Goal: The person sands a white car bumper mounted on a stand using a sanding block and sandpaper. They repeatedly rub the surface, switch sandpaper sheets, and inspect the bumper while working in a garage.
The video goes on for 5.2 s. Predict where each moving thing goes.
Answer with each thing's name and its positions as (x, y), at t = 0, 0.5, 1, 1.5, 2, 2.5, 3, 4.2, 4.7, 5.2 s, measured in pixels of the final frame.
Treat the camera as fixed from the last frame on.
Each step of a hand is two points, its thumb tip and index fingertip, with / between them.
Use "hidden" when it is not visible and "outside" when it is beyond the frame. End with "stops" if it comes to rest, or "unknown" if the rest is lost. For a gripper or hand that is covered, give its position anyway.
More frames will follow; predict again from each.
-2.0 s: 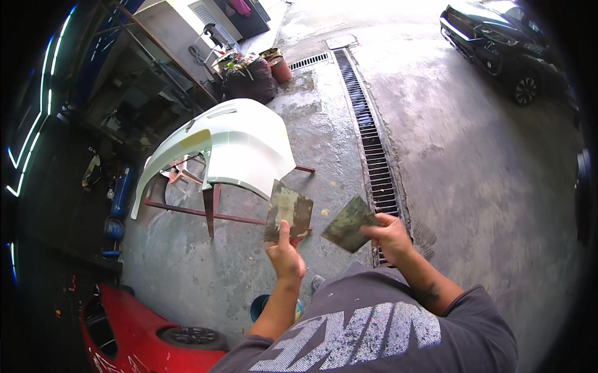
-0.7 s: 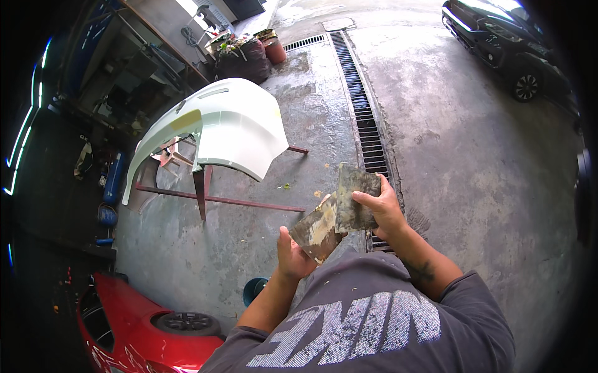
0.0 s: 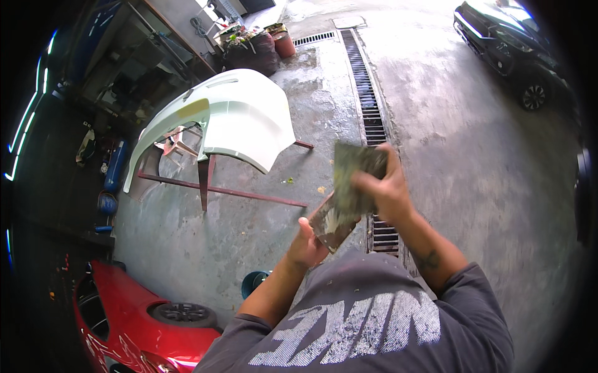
metal putty spreader with cream filler patch: (330, 224) (329, 221) (329, 219) (359, 219) (352, 199) (352, 200) (371, 186) hidden (234, 274) (214, 260)
mottled dark green metal putty spreader: (358, 179) (335, 212) (397, 178) (390, 197) (380, 212) (370, 226) (363, 207) (242, 250) (190, 282) (186, 288)
left hand: (295, 216)/(340, 196) (313, 197)/(351, 194) (313, 202)/(339, 200) (345, 198)/(350, 200) (360, 202)/(357, 181) (340, 202)/(330, 181) (348, 209)/(345, 205) (242, 253)/(239, 231) (168, 277)/(184, 258) (162, 287)/(189, 264)
right hand: (345, 193)/(355, 168) (333, 207)/(339, 181) (401, 175)/(402, 161) (406, 189)/(392, 184) (379, 197)/(371, 179) (382, 211)/(370, 204) (367, 220)/(370, 198) (246, 272)/(245, 265) (233, 268)/(231, 246) (206, 256)/(215, 240)

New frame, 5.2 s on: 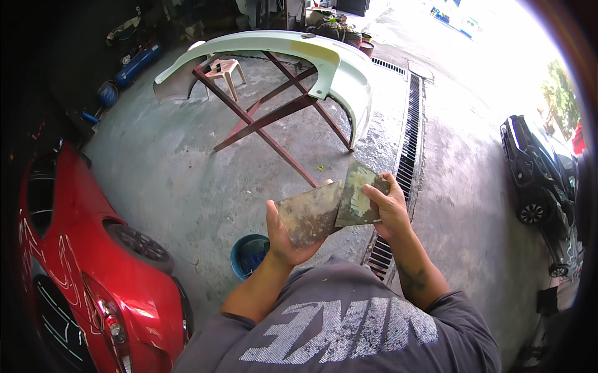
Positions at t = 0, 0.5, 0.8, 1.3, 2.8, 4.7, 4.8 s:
metal putty spreader with cream filler patch: (362, 196) (370, 198) (360, 218) (340, 219) (341, 245) (359, 77) (365, 77)
mottled dark green metal putty spreader: (309, 215) (338, 242) (335, 253) (309, 224) (316, 232) (258, 75) (265, 79)
left hand: (262, 198)/(327, 186) (316, 235)/(356, 210) (314, 243)/(354, 213) (287, 211)/(316, 206) (286, 223)/(322, 202) (243, 70)/(264, 70) (251, 73)/(271, 74)
right hand: (366, 187)/(374, 177) (365, 207)/(376, 197) (357, 216)/(366, 206) (348, 219)/(352, 216) (351, 223)/(339, 222) (360, 76)/(363, 73) (368, 72)/(371, 73)

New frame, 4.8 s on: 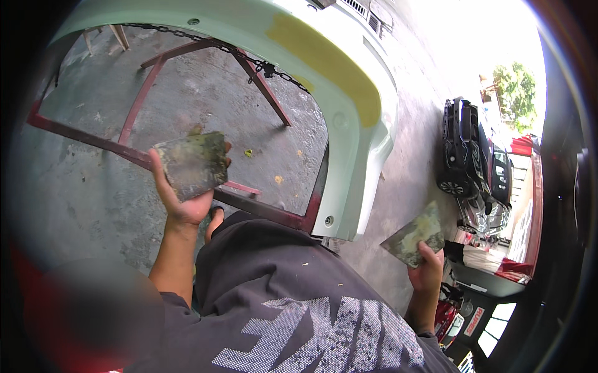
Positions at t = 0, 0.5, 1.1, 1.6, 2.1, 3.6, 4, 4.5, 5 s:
metal putty spreader with cream filler patch: (415, 238) (447, 212) (403, 129) (397, 119) (397, 126) (393, 112) (394, 115) (399, 134) (393, 115)
mottled dark green metal putty spreader: (192, 165) (228, 165) (239, 170) stops
left hand: (148, 150)/(202, 127) (196, 146)/(237, 139) (218, 156)/(244, 145) (222, 157)/(247, 145) (220, 157)/(247, 145) stops
right hand: (425, 245)/(425, 225) (446, 225)/(458, 192) (406, 146)/(388, 122) (396, 134)/(380, 113) (400, 138)/(383, 118) (403, 127)/(379, 109) (402, 131)/(380, 111) (402, 150)/(383, 130) (401, 128)/(379, 112)

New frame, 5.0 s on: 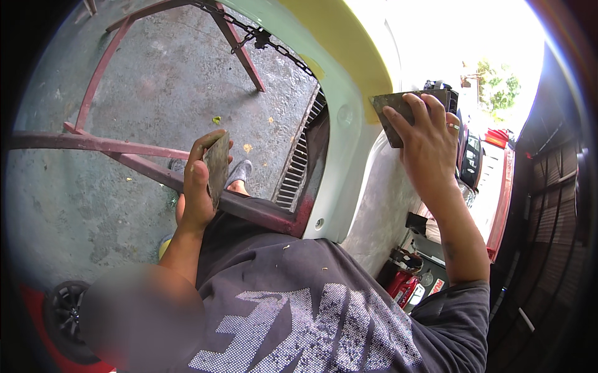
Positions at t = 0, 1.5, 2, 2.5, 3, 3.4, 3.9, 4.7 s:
metal putty spreader with cream filler patch: (405, 117) (390, 270) (418, 240) (401, 262) (388, 305) (371, 321) (384, 310) (372, 254)
mottled dark green metal putty spreader: (218, 168) (360, 275) (375, 273) (370, 297) (353, 336) (353, 338) (373, 326) (372, 314)
left hand: (194, 164)/(222, 134) (370, 276)/(370, 234) (370, 280)/(372, 272) (368, 305)/(370, 296) (350, 342)/(353, 335) (355, 342)/(354, 334) (374, 331)/(373, 325) (374, 319)/(363, 318)
right hand: (410, 132)/(391, 111) (364, 286)/(382, 310) (412, 247)/(421, 238) (406, 264)/(406, 254) (396, 304)/(391, 300) (387, 318)/(374, 312) (386, 312)/(385, 303) (380, 253)/(382, 249)

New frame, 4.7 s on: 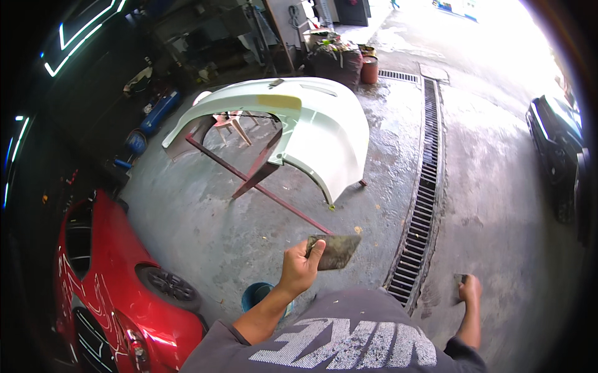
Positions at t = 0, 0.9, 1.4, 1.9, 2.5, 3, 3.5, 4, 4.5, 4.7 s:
metal putty spreader with cream filler patch: (461, 284) (382, 246) (374, 252) (380, 246) (371, 255) (396, 245) (359, 236) (331, 270) (321, 256) (323, 262)
mottled dark green metal putty spreader: (333, 252) hidden hidden hidden (284, 252) (283, 246) (307, 262) (326, 268) (343, 274) (356, 255)
left hand: (320, 242)/(317, 254) (297, 252)/(303, 245) (297, 270)/(293, 271) (300, 260)/(302, 262) (251, 241)/(291, 228) (245, 232)/(293, 218) (259, 250)/(327, 230) (288, 263)/(344, 243) (318, 246)/(306, 231) (309, 255)/(306, 234)
right hand: (473, 280)/(476, 276) (391, 239)/(385, 235) (385, 245)/(383, 243) (385, 257)/(379, 253) (373, 270)/(381, 249) (410, 241)/(404, 229) (357, 235)/(373, 215) (337, 261)/(354, 233) (342, 270)/(351, 246) (351, 261)/(367, 244)

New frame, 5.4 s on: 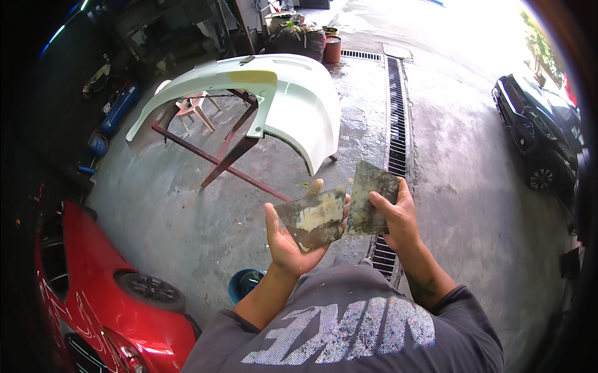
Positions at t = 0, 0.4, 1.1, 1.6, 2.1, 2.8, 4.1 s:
metal putty spreader with cream filler patch: (313, 219) (306, 229) (296, 244) (244, 213) (257, 175) (254, 109) (234, 125)
mottled dark green metal putty spreader: (373, 198) (334, 230) (338, 185) (313, 226) (267, 181) (252, 118) (225, 132)
left hand: (262, 203)/(319, 182) (285, 223)/(335, 207) (275, 227)/(292, 223) (233, 205)/(244, 203) (240, 156)/(245, 152) (209, 152)/(212, 151) (208, 123)/(205, 132)
right hand: (373, 193)/(381, 177) (345, 215)/(359, 191) (347, 173)/(345, 163) (321, 200)/(314, 200) (277, 175)/(274, 172) (251, 108)/(261, 111) (224, 123)/(234, 127)

